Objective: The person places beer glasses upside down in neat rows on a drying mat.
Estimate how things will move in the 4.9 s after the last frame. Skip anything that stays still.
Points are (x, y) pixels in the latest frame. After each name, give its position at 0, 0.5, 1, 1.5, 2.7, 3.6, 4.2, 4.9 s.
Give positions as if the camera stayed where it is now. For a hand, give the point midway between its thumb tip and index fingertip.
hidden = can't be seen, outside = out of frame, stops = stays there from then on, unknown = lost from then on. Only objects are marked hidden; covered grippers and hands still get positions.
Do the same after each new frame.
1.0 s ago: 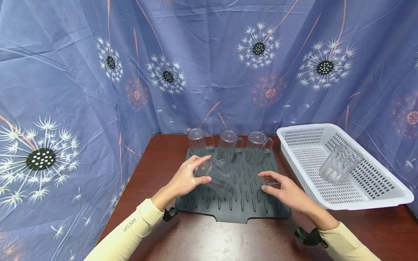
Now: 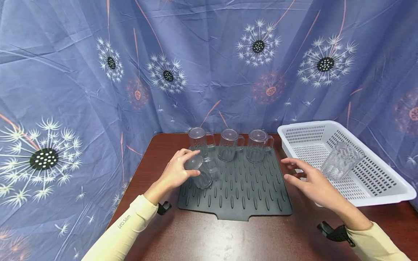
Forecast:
left hand: (204, 162) (203, 160) (205, 160) (206, 160) (211, 161) (233, 189) (237, 198) (237, 201)
right hand: (287, 169) (303, 162) (313, 157) (323, 147) (337, 141) (340, 144) (340, 142) (339, 147)

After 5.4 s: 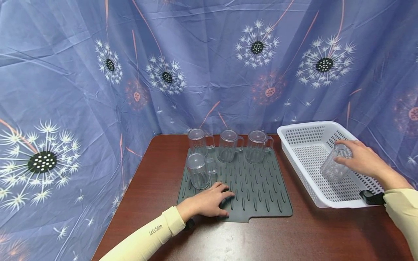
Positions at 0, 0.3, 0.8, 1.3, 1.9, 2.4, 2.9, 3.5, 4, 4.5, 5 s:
clear beer glass with handle: (336, 163) (336, 164) (335, 165) (333, 165) (331, 162) (328, 158) (322, 157) (313, 160) (303, 164) (291, 169) (279, 173)
right hand: (339, 149) (339, 151) (338, 152) (339, 152) (346, 148) (349, 144) (345, 142) (336, 147) (326, 151) (312, 158) (300, 161)

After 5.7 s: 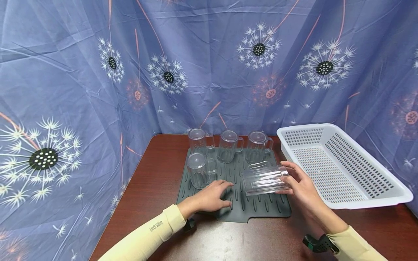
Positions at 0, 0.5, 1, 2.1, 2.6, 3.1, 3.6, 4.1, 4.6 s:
clear beer glass with handle: (266, 181) (261, 182) (255, 183) (253, 180) (251, 179) (248, 178) (244, 175) stops
left hand: (237, 194) (240, 184) (243, 182) (246, 173) (246, 170) (246, 169) (248, 166) (252, 165) (257, 166)
right hand: (285, 169) (280, 172) (276, 174) (274, 175) (274, 177) (278, 182) (280, 183) stops

